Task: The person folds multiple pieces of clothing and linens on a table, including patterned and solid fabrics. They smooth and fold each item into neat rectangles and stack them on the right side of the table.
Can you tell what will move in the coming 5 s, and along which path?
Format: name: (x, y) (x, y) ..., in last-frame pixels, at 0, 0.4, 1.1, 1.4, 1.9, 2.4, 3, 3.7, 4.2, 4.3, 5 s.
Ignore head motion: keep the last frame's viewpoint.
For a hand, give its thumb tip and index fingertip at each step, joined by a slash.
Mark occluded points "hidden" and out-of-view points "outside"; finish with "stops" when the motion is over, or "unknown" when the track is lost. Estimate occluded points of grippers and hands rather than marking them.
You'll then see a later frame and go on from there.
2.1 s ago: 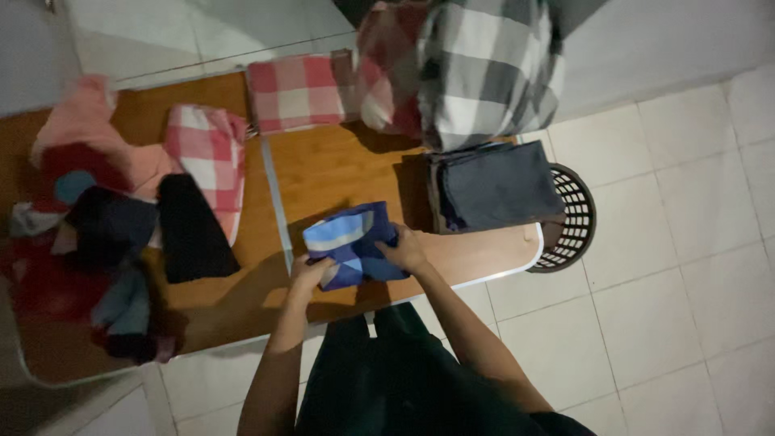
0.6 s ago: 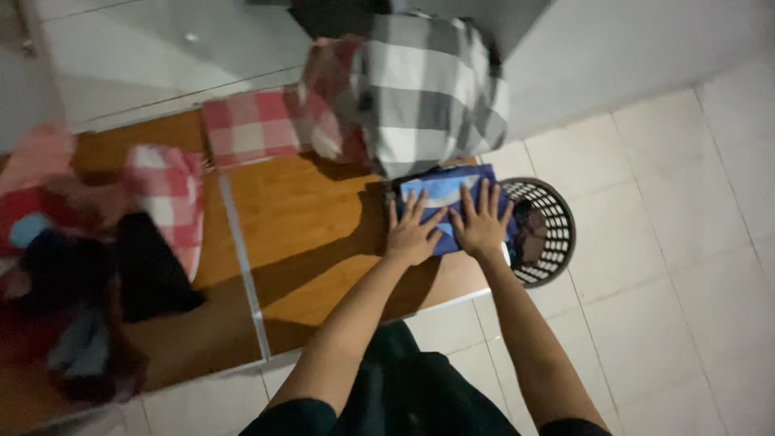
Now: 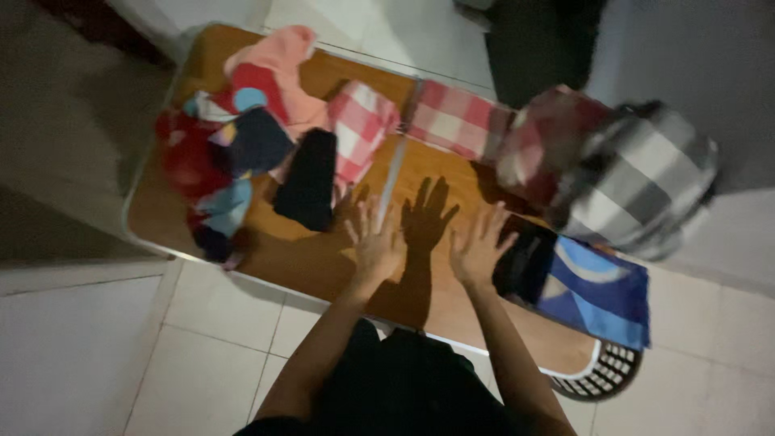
black shorts: (309, 180) (309, 180) (297, 177) (399, 247) (502, 200) (420, 249) (417, 253) (413, 250) (413, 251) (413, 250) (413, 238)
left hand: (402, 234)/(394, 204) (311, 222)/(274, 202) (324, 207)/(324, 188) (367, 210)/(371, 190) (424, 194)/(442, 184) (360, 299)/(374, 295) (373, 303)/(378, 286) (372, 293)/(365, 278) (383, 321)/(395, 280) (375, 312)/(394, 279) (387, 314)/(390, 281)
right hand: (455, 232)/(483, 205) (320, 235)/(335, 192) (313, 244)/(321, 176) (396, 267)/(388, 221) (528, 257)/(543, 235) (456, 320)/(454, 306) (472, 251)/(490, 249) (403, 329)/(394, 303) (422, 316)/(415, 279) (419, 327)/(418, 283) (439, 291)/(434, 280)

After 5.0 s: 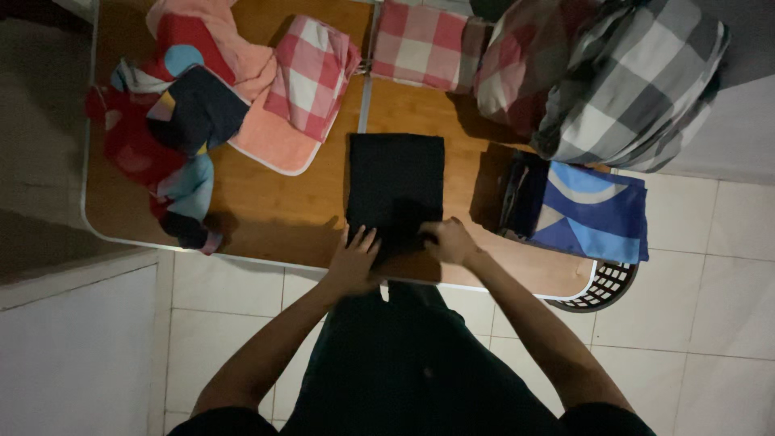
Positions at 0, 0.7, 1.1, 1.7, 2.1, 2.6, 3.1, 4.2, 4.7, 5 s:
black shorts: (396, 194) (397, 169) (395, 168) (397, 168) (444, 185) (611, 212) (614, 216) (598, 218) stops
left hand: (378, 276)/(377, 242) (361, 149)/(350, 127) (389, 178)/(386, 149) (366, 179)/(347, 165) (403, 194)/(401, 195) (576, 220)/(550, 212) (591, 238)/(619, 205) (427, 181)/(423, 148) (318, 179)/(296, 145) (302, 170)/(281, 144)
right hand: (430, 246)/(423, 234) (437, 157)/(452, 135) (401, 185)/(411, 156) (427, 174)/(448, 163) (493, 187)/(508, 170) (651, 222)/(672, 222) (603, 218)/(638, 193) (453, 177)/(490, 147) (327, 126)/(343, 100) (338, 52)/(348, 53)

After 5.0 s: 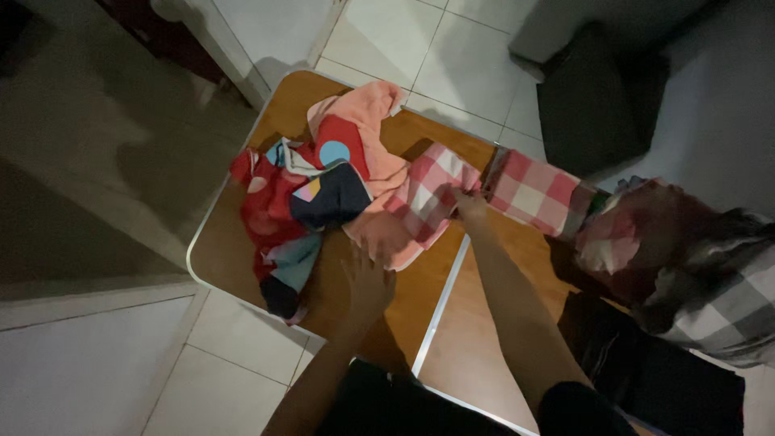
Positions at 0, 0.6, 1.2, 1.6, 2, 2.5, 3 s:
pink and white checkered cloth: (434, 190) (522, 282) (601, 322) (491, 328) (485, 313) (484, 305) (480, 306)
left hand: (392, 267)/(381, 239) (478, 297)/(469, 218) (555, 313)/(569, 301) (444, 372)/(469, 364) (455, 293)/(451, 286) (479, 304)/(484, 277) (471, 300)/(467, 275)
right hand: (451, 174)/(457, 175) (538, 269)/(536, 245) (687, 372)/(677, 352) (535, 394)/(518, 384) (522, 309)/(532, 292) (479, 308)/(494, 284) (486, 311)/(511, 290)

